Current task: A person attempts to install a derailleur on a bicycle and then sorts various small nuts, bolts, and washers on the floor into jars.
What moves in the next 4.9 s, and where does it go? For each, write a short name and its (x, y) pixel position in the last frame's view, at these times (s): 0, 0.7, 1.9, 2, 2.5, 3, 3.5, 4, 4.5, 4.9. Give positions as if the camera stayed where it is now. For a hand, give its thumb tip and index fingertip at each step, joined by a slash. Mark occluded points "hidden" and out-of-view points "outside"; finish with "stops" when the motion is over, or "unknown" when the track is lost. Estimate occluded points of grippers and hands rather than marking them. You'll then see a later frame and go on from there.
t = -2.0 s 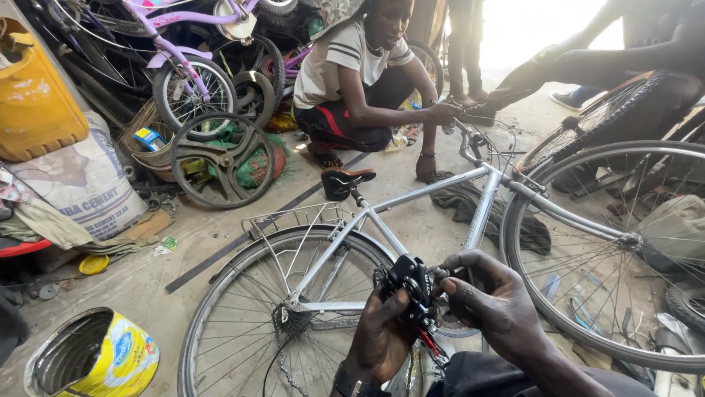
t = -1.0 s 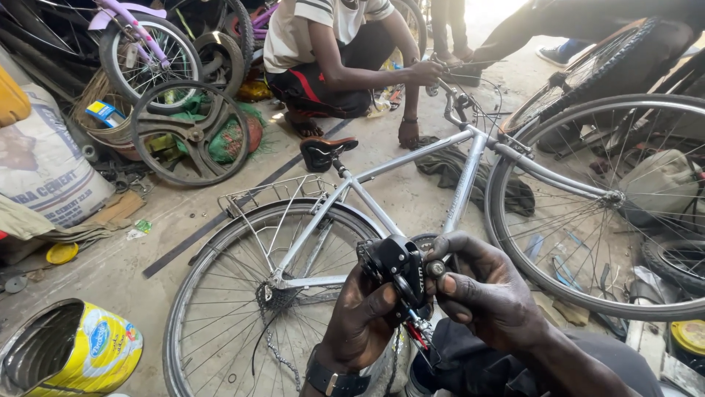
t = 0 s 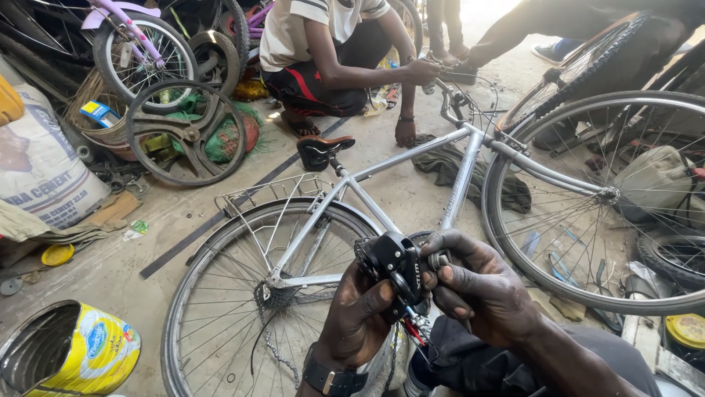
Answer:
black derailleur with red pulley: (397, 276) (394, 278) (382, 282) (382, 280) (377, 267) (375, 263) (362, 273) outside hidden hidden
left hand: (387, 289)/(392, 247) (384, 285)/(387, 251) (381, 260)/(390, 245) (380, 259)/(390, 255) (373, 259)/(375, 244) (366, 260)/(374, 247) (360, 267)/(367, 253) outside unknown
right hand: (447, 269)/(428, 247) (440, 266)/(419, 243) (430, 263)/(416, 251) (434, 253)/(418, 254) (429, 252)/(413, 239) (422, 256)/(409, 235) (416, 265)/(400, 245) (326, 380)/(305, 384) outside unknown

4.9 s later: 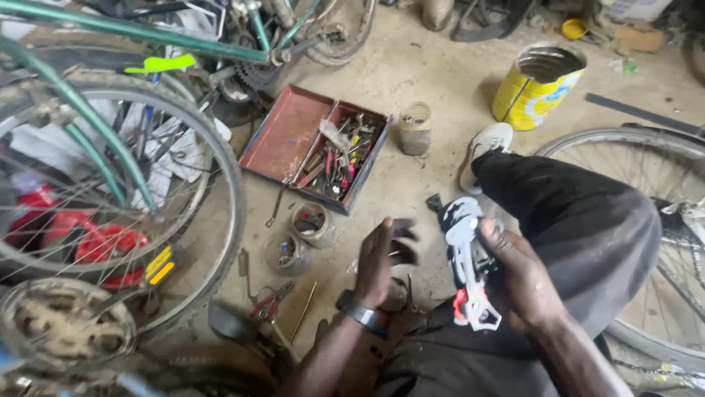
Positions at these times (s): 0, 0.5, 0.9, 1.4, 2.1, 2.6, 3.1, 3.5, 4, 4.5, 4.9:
black derailleur with red pulley: (467, 259) (388, 229) (380, 231) (499, 245) outside outside outside outside (696, 43) (643, 99) (515, 91)
clear plastic jar: (287, 253) (287, 253) (302, 259) (345, 270) (405, 182) (516, 121) outside (498, 94) (429, 175) (489, 130) (489, 130)
bunch of small nuts, bolts and washers: (286, 251) (286, 251) (299, 256) (347, 270) (452, 202) (689, 140) outside (512, 88) (435, 169) (461, 150) (461, 150)
left hand: (387, 221)/(412, 220) (295, 254)/(307, 261) (307, 270)/(298, 269) (332, 289)/(345, 281) (406, 229)/(386, 196) (517, 175)/(463, 133) (636, 55)/(581, 5) (488, 102)/(473, 108) (433, 181)/(437, 193) (617, 79)/(599, 97) (543, 33)/(524, 65)
right hand: (487, 218)/(464, 241) (449, 231)/(422, 249) (441, 220)/(416, 238) (516, 189)/(490, 223) outside/(682, 148) outside outside outside (641, 141)/(617, 164) (611, 87)/(594, 116) (550, 110)/(541, 126)

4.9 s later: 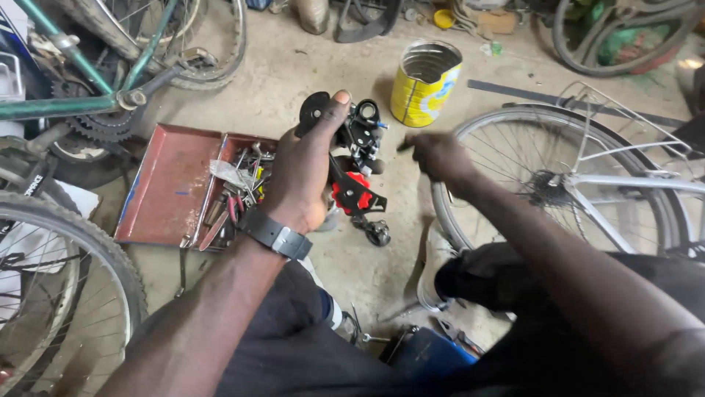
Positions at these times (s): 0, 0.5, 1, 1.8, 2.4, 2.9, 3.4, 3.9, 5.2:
black derailleur with red pulley: (350, 154) (312, 121) (329, 139) (429, 193) (390, 197) (363, 253) stops
clear plastic jar: (329, 219) (329, 219) (329, 219) (329, 219) hidden hidden hidden hidden (344, 211)
worn dark metal derailleur: (372, 229) (367, 277) (361, 325) (359, 316) stops
bunch of small nuts, bolts and washers: (327, 205) (327, 205) (327, 205) (327, 205) hidden hidden hidden hidden (340, 212)
left hand: (354, 92)/(355, 116) (294, 83)/(317, 103) (325, 116)/(334, 120) (376, 157)/(395, 162) (368, 159)/(345, 155) (347, 137)/(336, 131) (333, 131)/(325, 130) (327, 141)/(317, 142) (312, 130)/(313, 135)
right hand: (409, 136)/(406, 153) (383, 248)/(387, 244) (373, 319)/(375, 312) (455, 186)/(439, 185) (401, 191)/(406, 199) (378, 262)/(383, 264) (383, 240)/(386, 239) (374, 188)/(370, 189) (352, 212)/(355, 203)

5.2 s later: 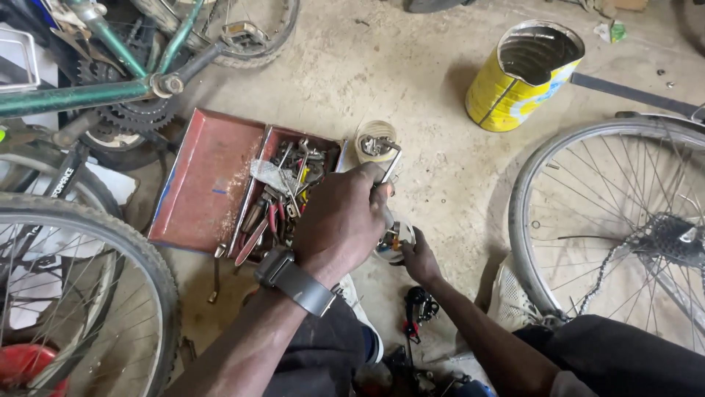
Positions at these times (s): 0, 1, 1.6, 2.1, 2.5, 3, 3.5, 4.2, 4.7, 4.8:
clear plastic jar: (397, 241) (411, 220) (437, 211) (447, 200) (438, 202) (446, 191) (464, 185) (497, 177) (403, 215) (384, 228)
silver hex key: (390, 165) (342, 116) (399, 189) (369, 246) (359, 252) (360, 248) (365, 248) (362, 245) (343, 242) (340, 242)
bunch of small nuts, bolts and washers: (392, 240) (412, 221) (419, 214) (425, 206) (410, 220) (409, 215) (429, 200) stops
left hand: (385, 188)/(383, 187) (334, 144)/(346, 154) (393, 203)/(394, 214) (369, 258)/(372, 263) (363, 266)/(365, 269) (361, 263)/(365, 269) (364, 261)/(369, 265) (367, 260)/(369, 263) (382, 217)/(365, 203) (363, 227)/(352, 217)
right hand: (406, 241)/(410, 226) (443, 213)/(421, 221) (439, 212)/(450, 211) (429, 220)/(466, 205) (421, 221)/(465, 198) (435, 212)/(472, 198) (450, 200)/(491, 185) (497, 180)/(513, 183) (432, 211)/(419, 212) (414, 221)/(393, 230)

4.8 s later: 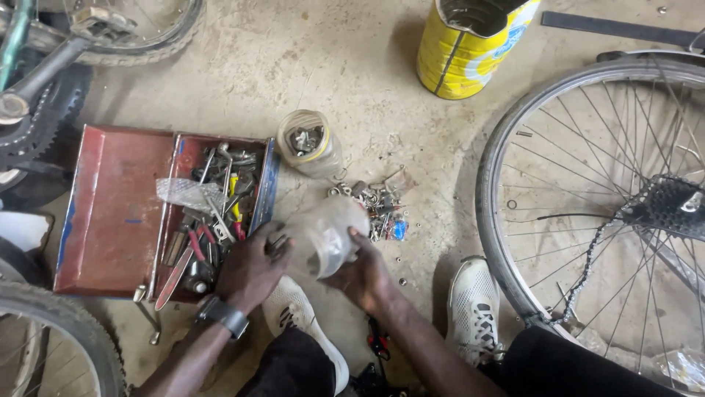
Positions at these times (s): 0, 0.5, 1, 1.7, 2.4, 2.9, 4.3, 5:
clear plastic jar: (325, 236) (293, 255) (290, 255) (291, 243) (292, 243) (297, 238) (295, 239) (290, 243)
silver hex key: (278, 258) (260, 257) (262, 256) (260, 249) (265, 247) hidden hidden hidden
small blue and red plastic piece: (351, 207) (351, 207) (365, 171) (291, 249) stops
left hand: (292, 243)/(283, 230) (267, 262)/(259, 270) (267, 256)/(260, 271) (266, 253)/(262, 268) (271, 250)/(266, 265) (281, 249)/(273, 259) (275, 250)/(272, 262) (266, 249)/(264, 265)
right hand: (356, 226)/(341, 234) (368, 225)/(370, 221) (371, 185)/(375, 183) (358, 209)/(344, 193) (366, 188)/(364, 172) (316, 219)/(303, 202) (308, 227)/(304, 208) (371, 236)/(360, 221)

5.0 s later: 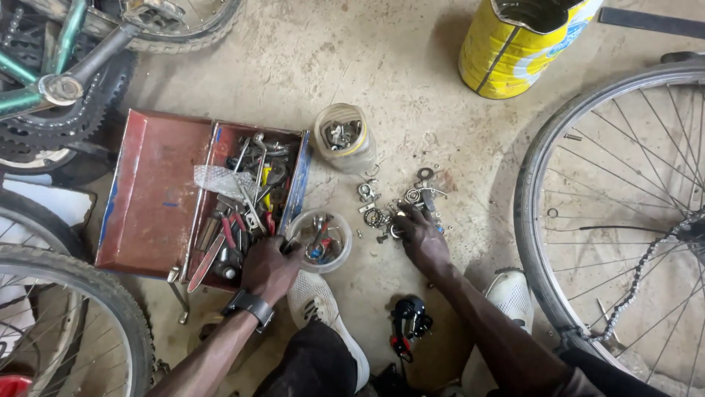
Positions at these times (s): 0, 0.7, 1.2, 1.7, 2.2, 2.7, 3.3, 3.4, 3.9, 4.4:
clear plastic jar: (319, 240) (321, 237) (324, 237) (327, 240) (334, 240) (297, 214) (307, 224) (308, 230) (321, 245) (322, 239)
left hand: (296, 246)/(293, 261) (310, 244)/(302, 257) (302, 243)/(298, 260) (306, 246)/(302, 260) (313, 243)/(307, 257) (265, 228)/(264, 247) (278, 236)/(275, 254) (282, 241)/(280, 259) (301, 255)/(293, 263) (313, 246)/(296, 265)
right hand: (401, 236)/(391, 221) (329, 247)/(330, 216) (447, 221)/(448, 210) (432, 226)/(433, 219) (365, 232)/(365, 209) (369, 252)/(365, 244) (382, 231)/(382, 222) (397, 214)/(393, 211) (359, 201)/(361, 176) (335, 233)/(337, 210)

